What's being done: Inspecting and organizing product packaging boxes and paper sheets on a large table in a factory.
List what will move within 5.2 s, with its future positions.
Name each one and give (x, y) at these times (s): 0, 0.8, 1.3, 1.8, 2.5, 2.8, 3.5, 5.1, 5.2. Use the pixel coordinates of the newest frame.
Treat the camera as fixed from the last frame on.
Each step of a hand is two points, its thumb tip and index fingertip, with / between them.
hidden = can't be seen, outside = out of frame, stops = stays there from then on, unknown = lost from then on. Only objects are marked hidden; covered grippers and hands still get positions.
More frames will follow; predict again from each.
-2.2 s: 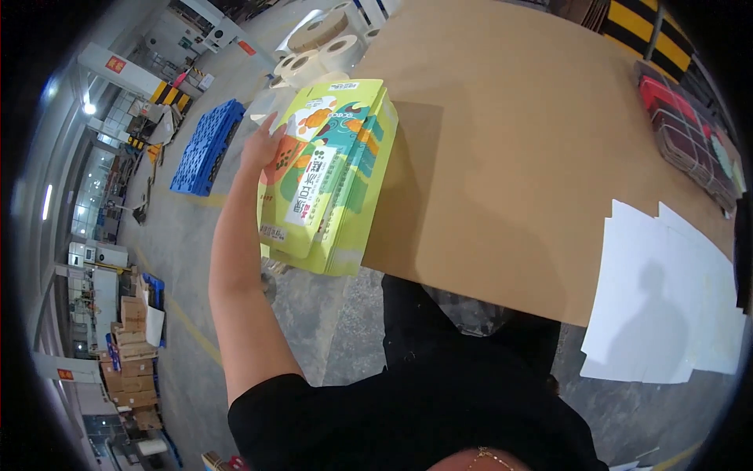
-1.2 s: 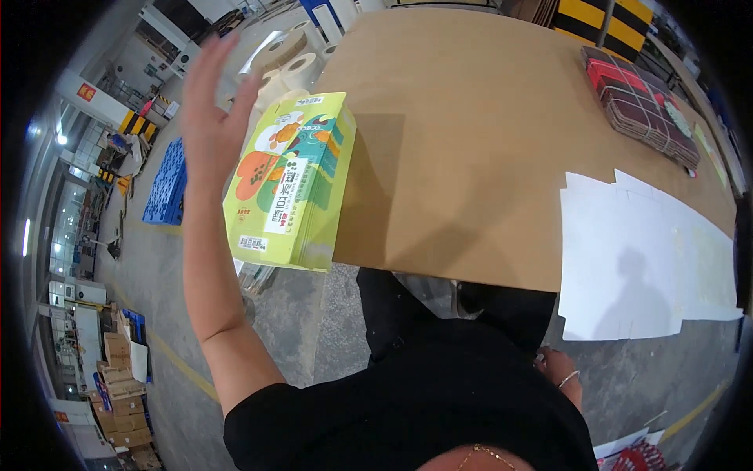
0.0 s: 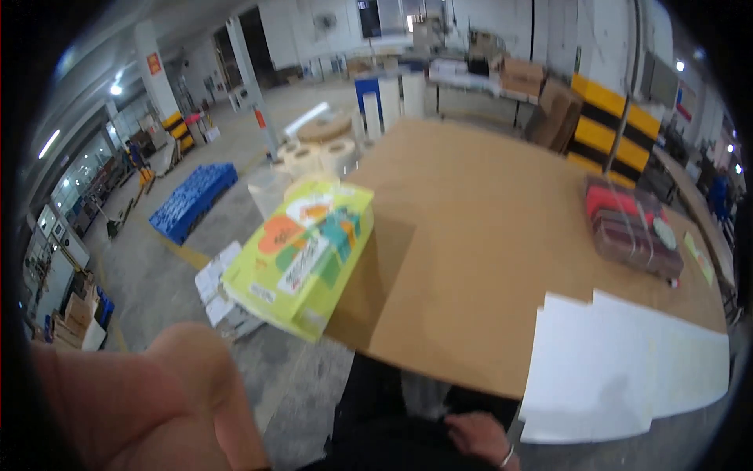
green and white carton blank: (592, 371) (592, 371) (594, 380) (564, 330) (461, 328) (451, 333) (459, 343) (434, 329) (434, 328)
green and white carton blank: hidden hidden hidden (592, 349) (592, 349) (592, 349) (592, 349) (494, 344) (493, 343)
right hand: (454, 433)/(453, 420) (508, 417)/(531, 382) (515, 419)/(535, 383) (571, 381)/(575, 339) (479, 375)/(482, 352) (483, 380)/(488, 366) (518, 358)/(517, 354) (506, 386)/(521, 364) (506, 386)/(521, 364)

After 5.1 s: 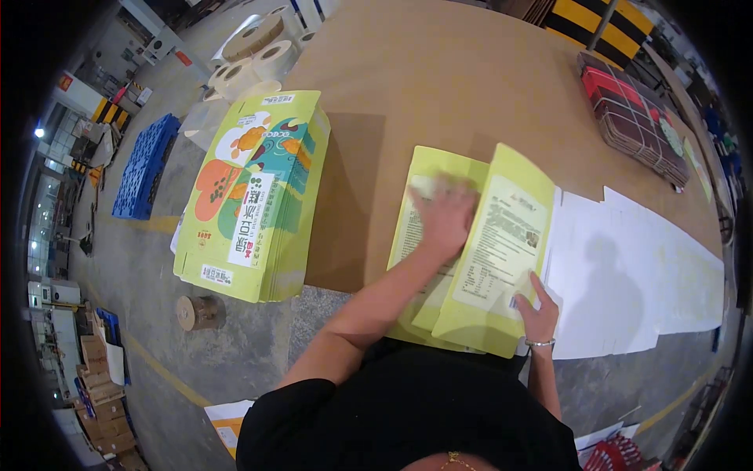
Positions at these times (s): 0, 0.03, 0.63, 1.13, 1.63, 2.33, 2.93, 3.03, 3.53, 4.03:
green and white carton blank: (500, 253) (499, 253) (456, 249) (463, 248) (457, 250) (425, 203) hidden hidden hidden hidden
green and white carton blank: (606, 277) (606, 277) (606, 277) (606, 277) (606, 277) (492, 253) (463, 248) (449, 248) (461, 241) (451, 238)
left hand: (474, 220)/(473, 194) (465, 210)/(461, 186) (446, 217)/(445, 185) (478, 231)/(469, 195) (487, 255)/(489, 217) (474, 248)/(478, 215) (429, 210)/(428, 177) (423, 216)/(431, 187) (466, 227)/(465, 197) (483, 251)/(485, 211)
right hand: (517, 299)/(532, 272) (517, 300)/(532, 273) (469, 289)/(479, 260) (517, 270)/(523, 258) (530, 303)/(543, 272) (537, 308)/(537, 276) (468, 295)/(484, 264) (456, 290)/(468, 262) (504, 273)/(522, 254) (503, 293)/(523, 259)

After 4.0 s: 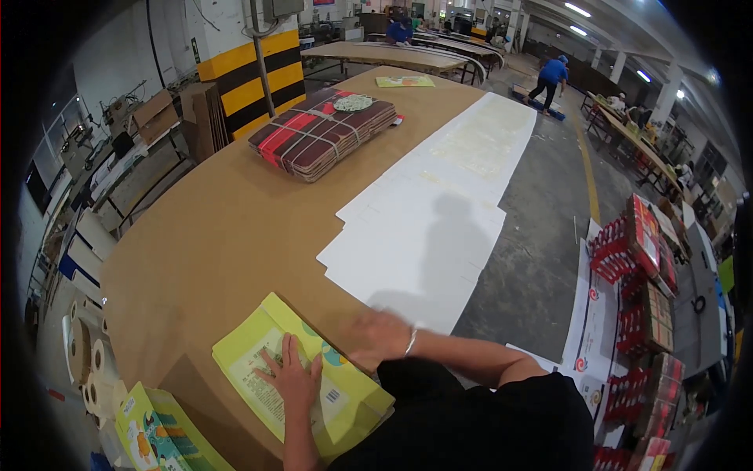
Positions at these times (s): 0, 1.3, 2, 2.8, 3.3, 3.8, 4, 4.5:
green and white carton blank: (412, 253) (305, 371) (302, 375) (295, 385) (288, 394) (239, 386) stops
green and white carton blank: hidden (413, 261) (413, 261) (416, 255) (345, 291) (313, 361) (307, 363) (306, 370)
left hand: (320, 360)/(291, 339) (252, 371)/(228, 361) (297, 366)/(275, 349) (325, 358)/(298, 339) (325, 359)/(298, 341) (264, 360)/(256, 354) (276, 360)/(252, 352) (271, 373)/(236, 363)
right hand: (362, 363)/(346, 330) (348, 386)/(330, 368) (345, 356)/(343, 333) (418, 327)/(391, 301) (416, 293)/(386, 256) (368, 366)/(356, 342) (364, 365)/(345, 342) (355, 383)/(334, 359)

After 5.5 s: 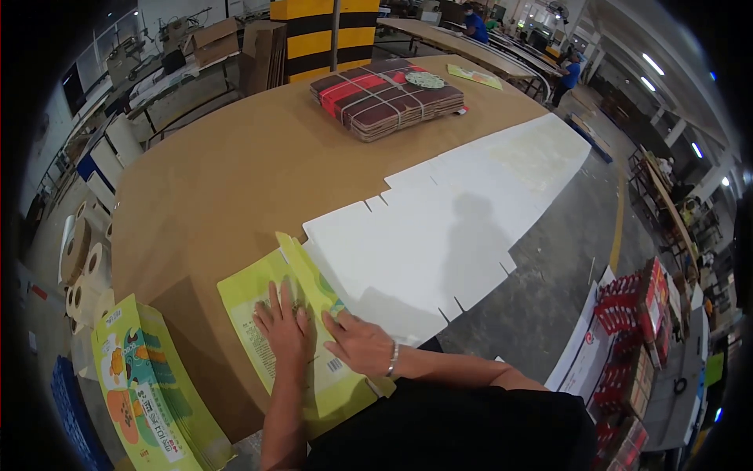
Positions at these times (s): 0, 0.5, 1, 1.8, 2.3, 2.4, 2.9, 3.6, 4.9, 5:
green and white carton blank: (300, 339) (305, 339) (305, 338) (307, 335) (307, 335) (305, 338) (287, 344) (245, 308) hidden hidden
green and white carton blank: (409, 261) (407, 270) (436, 245) (452, 245) (448, 244) (441, 242) (353, 284) (329, 318) (299, 325) (299, 326)
left hand: (304, 312)/(283, 290) (335, 324)/(305, 293) (333, 323)/(304, 292) (333, 321)/(307, 293) (334, 320)/(306, 292) (332, 322)/(304, 294) (328, 327)/(308, 294) (258, 305)/(244, 297) (294, 312)/(275, 291) (293, 311)/(275, 289)
right hand: (332, 344)/(330, 316) (413, 342)/(421, 352) (463, 293)/(461, 291) (413, 319)/(397, 293) (428, 310)/(394, 284) (429, 301)/(393, 273) (399, 307)/(390, 287) (370, 349)/(364, 319) (346, 326)/(331, 301) (340, 338)/(326, 307)

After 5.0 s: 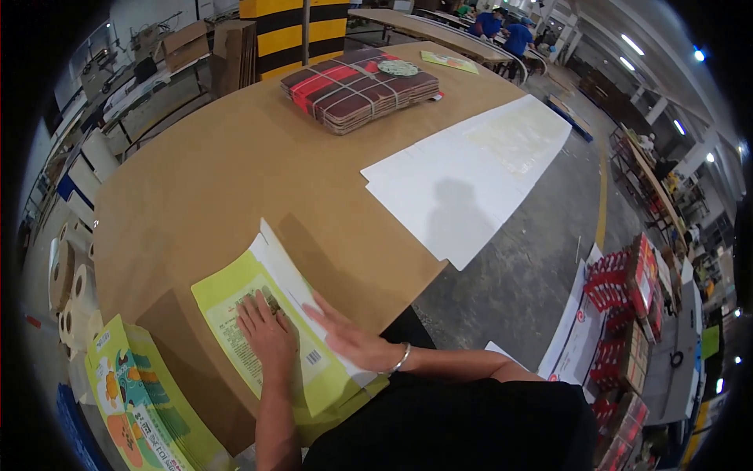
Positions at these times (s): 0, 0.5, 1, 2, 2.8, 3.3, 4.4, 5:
green and white carton blank: (282, 332) (287, 340) (286, 341) (288, 340) (220, 325) (220, 325) hidden hidden
green and white carton blank: (447, 198) (447, 198) (447, 198) (378, 201) (296, 318) (303, 291) (291, 328) (284, 344)
left hand: (277, 315)/(257, 295) (308, 320)/(286, 293) (315, 323)/(286, 297) (313, 325)/(290, 298) (235, 321)/(236, 311) (258, 309)/(256, 305) (274, 319)/(252, 298) (290, 309)/(269, 289)
right hand: (324, 342)/(308, 310) (353, 325)/(341, 301) (440, 287)/(422, 243) (443, 246)/(448, 176) (378, 344)/(362, 311) (384, 341)/(364, 304) (340, 385)/(317, 352) (308, 355)/(297, 309)

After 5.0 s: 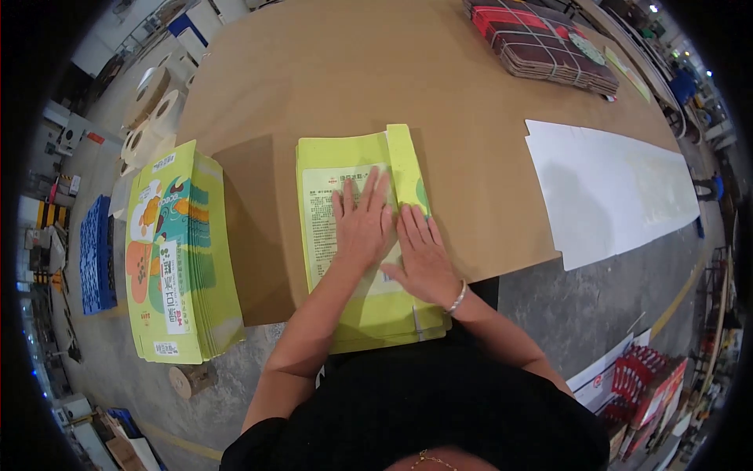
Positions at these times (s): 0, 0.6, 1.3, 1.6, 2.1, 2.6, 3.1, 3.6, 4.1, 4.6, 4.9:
green and white carton blank: (367, 241) (375, 239) (374, 236) (361, 236) (331, 250) (331, 250) hidden hidden hidden hidden hidden
green and white carton blank: (588, 194) (588, 194) (613, 213) (532, 202) (421, 223) (379, 235) (363, 247) (371, 244) (368, 243) (367, 244) (361, 246)
green and white carton blank: hidden hidden hidden (588, 196) (588, 196) (588, 196) (588, 196) (588, 196) (588, 196) (538, 204) (521, 197)
left hand: (390, 209)/(379, 179) (412, 234)/(402, 194) (395, 230)/(387, 191) (403, 234)/(393, 195) (344, 196)/(346, 182) (365, 209)/(338, 176) (335, 218)/(321, 188) (390, 217)/(372, 189) (414, 230)/(404, 195) stops
right hand: (385, 265)/(400, 214) (531, 264)/(551, 216) (568, 228)/(563, 187) (559, 256)/(570, 202) (495, 284)/(507, 241) (433, 294)/(447, 246) (401, 301)/(410, 249) (460, 239)/(463, 218) (447, 246)/(448, 231) (509, 282)/(510, 232) (571, 262)/(586, 195)

